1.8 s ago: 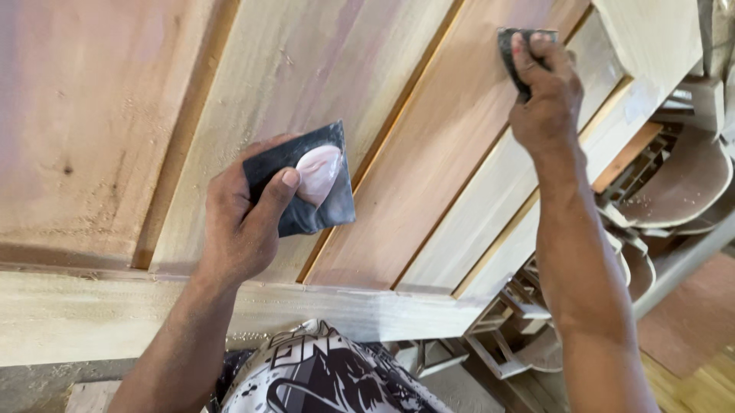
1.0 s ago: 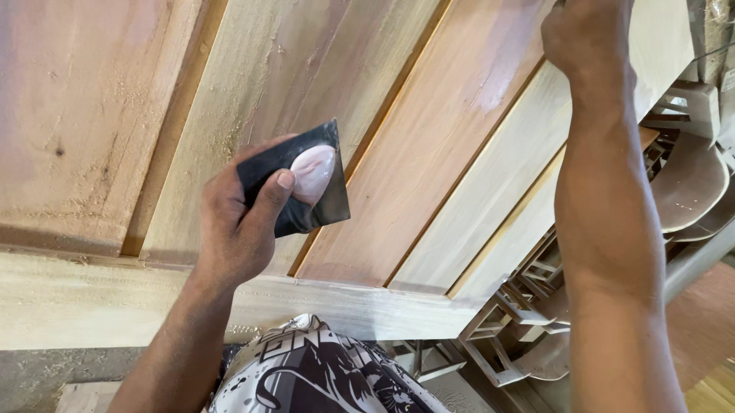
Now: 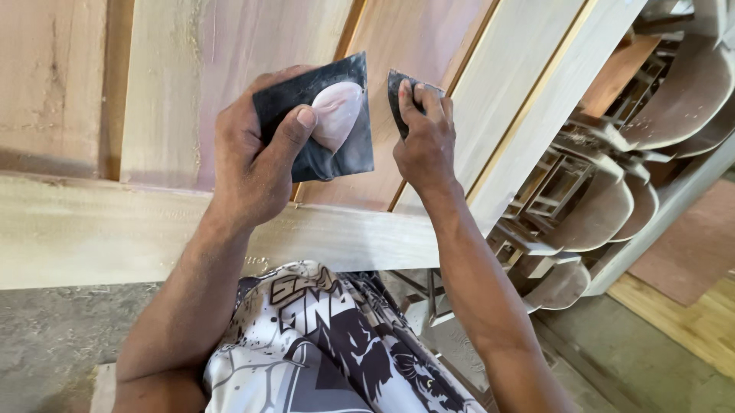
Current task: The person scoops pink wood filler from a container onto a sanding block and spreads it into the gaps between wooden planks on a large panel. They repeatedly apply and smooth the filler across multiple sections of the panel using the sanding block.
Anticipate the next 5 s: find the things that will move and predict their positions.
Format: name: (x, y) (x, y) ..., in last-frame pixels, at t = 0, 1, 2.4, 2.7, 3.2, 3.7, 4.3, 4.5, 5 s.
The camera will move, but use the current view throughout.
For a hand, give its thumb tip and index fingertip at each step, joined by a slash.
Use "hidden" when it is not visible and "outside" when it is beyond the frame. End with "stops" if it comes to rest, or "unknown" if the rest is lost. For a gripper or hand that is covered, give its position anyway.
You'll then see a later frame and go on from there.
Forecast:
dark metal plate with pink filler blob: (315, 119) (338, 167) (259, 140) (303, 153) (408, 224) (414, 170) (389, 121) (400, 115) (420, 133)
dark metal filler spreader: (409, 99) (380, 202) (380, 124) (343, 195) (454, 241) (530, 124) outside outside (480, 114)
left hand: (310, 110)/(314, 81) (329, 158)/(344, 129) (248, 127)/(253, 98) (294, 146)/(300, 108) (399, 214)/(410, 193) (409, 167)/(405, 139) (385, 111)/(379, 92) (397, 102)/(391, 84) (421, 124)/(415, 108)
right hand: (410, 125)/(401, 83) (374, 217)/(360, 203) (390, 150)/(384, 118) (345, 207)/(336, 179) (439, 249)/(442, 242) (519, 131)/(517, 101) outside outside (485, 138)/(480, 102)

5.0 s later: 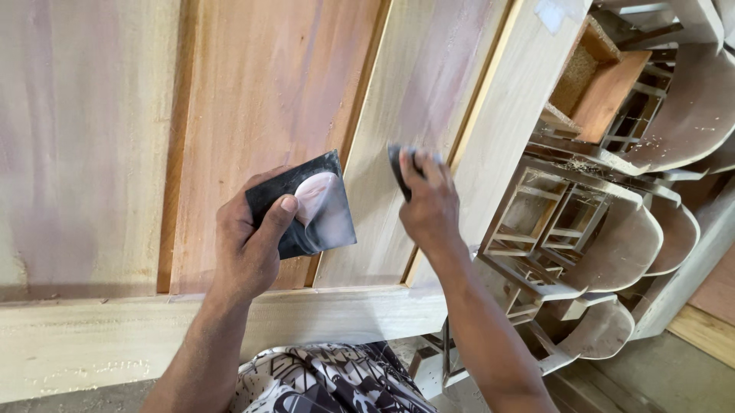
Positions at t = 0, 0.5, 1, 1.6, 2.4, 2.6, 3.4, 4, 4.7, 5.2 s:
dark metal plate with pink filler blob: (301, 206) (259, 202) (268, 185) (296, 249) (250, 320) (242, 341) (269, 266) (261, 289) (250, 325) (288, 369)
dark metal filler spreader: (408, 168) outside (441, 84) (396, 190) hidden hidden (476, 90) (404, 207) (402, 255) (356, 235)
left hand: (292, 199)/(296, 179) (245, 188)/(249, 163) (260, 176)/(266, 152) (288, 246)/(293, 216) (238, 325)/(239, 282) (226, 344)/(224, 303) (257, 266)/(261, 227) (243, 291)/(258, 254) (234, 331)/(242, 282) (271, 386)/(269, 338)
right hand: (419, 193)/(405, 155) outside (511, 17)/(500, 11) (405, 205)/(390, 181) unknown

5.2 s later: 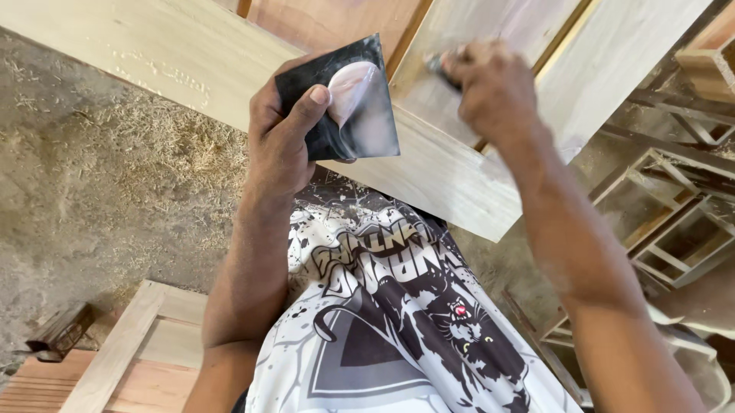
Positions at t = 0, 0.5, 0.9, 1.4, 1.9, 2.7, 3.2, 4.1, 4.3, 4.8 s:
dark metal plate with pink filler blob: (339, 101) (456, 170) (533, 218) (488, 85) outside outside (344, 110) outside outside outside
dark metal filler spreader: (443, 69) (552, 279) (525, 217) (498, 155) (415, 173) (495, 83) (370, 188) outside outside outside
left hand: (319, 90)/(330, 62) (442, 148)/(460, 120) (528, 194)/(549, 161) (488, 62)/(513, 40) outside outside (317, 72)/(355, 50) outside outside outside
right hand: (467, 77)/(445, 65) (526, 299)/(557, 299) (521, 219)/(546, 207) (475, 181)/(477, 147) (431, 174)/(429, 172) (518, 70)/(509, 76) (365, 177)/(354, 167) (13, 167)/outside outside outside

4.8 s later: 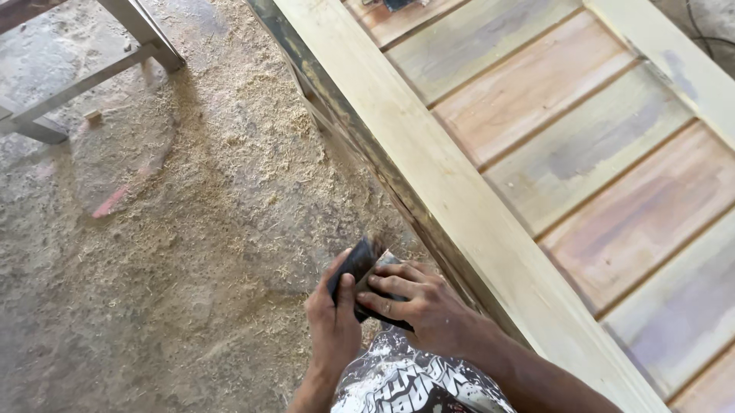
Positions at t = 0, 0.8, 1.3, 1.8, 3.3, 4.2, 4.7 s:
dark metal plate with pink filler blob: (350, 273) (355, 34) outside outside outside outside outside
dark metal filler spreader: (382, 289) (377, 21) (444, 27) outside outside outside outside
black spare scraper plates: (400, 3) (400, 3) (400, 3) outside outside stops
left hand: (345, 272)/(350, 251) (347, 22)/(361, 26) outside outside outside outside outside
right hand: (387, 314)/(361, 298) (363, 46)/(366, 13) (428, 29)/(459, 28) outside (465, 1)/outside unknown

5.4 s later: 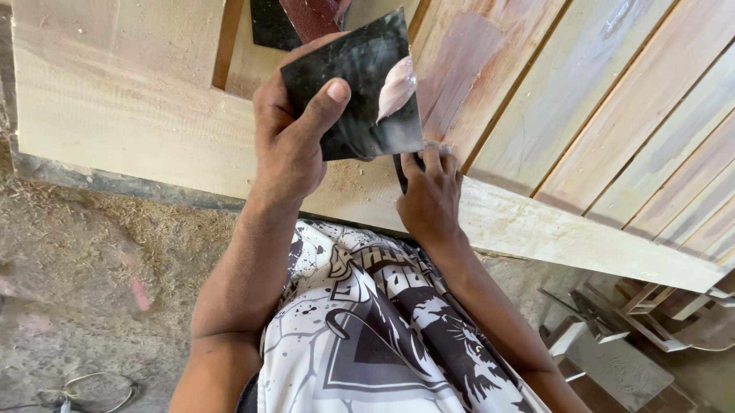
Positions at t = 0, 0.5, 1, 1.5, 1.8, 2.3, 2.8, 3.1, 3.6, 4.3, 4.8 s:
dark metal plate with pink filler blob: (354, 89) (283, 91) (327, 101) (437, 227) (455, 254) (355, 93) outside outside outside (306, 141) (256, 113)
dark metal filler spreader: (411, 166) (482, 37) (405, 169) (473, 280) (514, 262) (444, 207) (417, 191) (423, 179) (441, 119) (436, 176) (398, 175)
left hand: (337, 89)/(341, 51) (268, 92)/(271, 55) (313, 100)/(318, 63) (422, 214)/(440, 180) (441, 241)/(457, 209) (352, 93)/(355, 41) outside outside outside (288, 116)/(303, 97) (231, 91)/(251, 63)
right hand: (418, 182)/(407, 151) (492, 60)/(484, 33) (431, 183)/(410, 152) (457, 295)/(476, 296) (498, 252)/(510, 245) (448, 220)/(439, 195) (438, 193)/(426, 185) (439, 166)/(430, 168) (454, 114)/(445, 114) (457, 179)/(455, 161) (419, 172)/(411, 159)

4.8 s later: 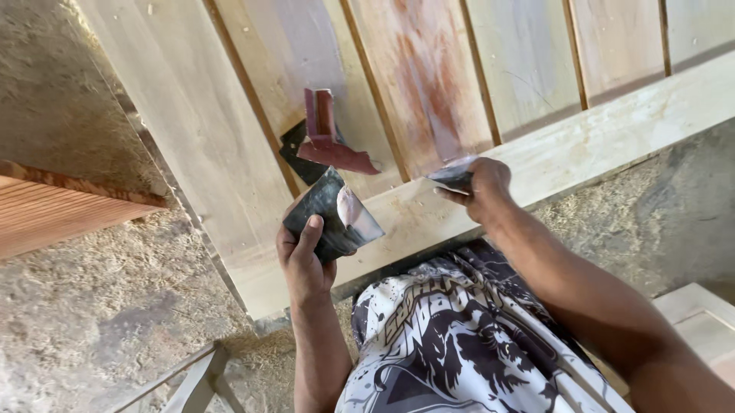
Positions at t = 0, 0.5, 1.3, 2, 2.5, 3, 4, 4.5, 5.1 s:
dark metal plate with pink filler blob: (333, 217) (298, 172) (439, 192) (656, 128) (667, 68) (733, 34) outside outside outside
dark metal filler spreader: (455, 177) (456, 162) (512, 207) outside (648, 112) outside outside outside outside
left hand: (314, 217)/(313, 195) (281, 174)/(284, 158) (433, 187)/(440, 162) (654, 121)/(639, 101) (658, 63)/(649, 45) outside/(725, 1) outside outside outside
right hand: (467, 162)/(456, 159) (466, 140)/(459, 147) (507, 225)/(514, 210) (699, 126)/(730, 103) (658, 138)/(642, 122) outside outside outside outside

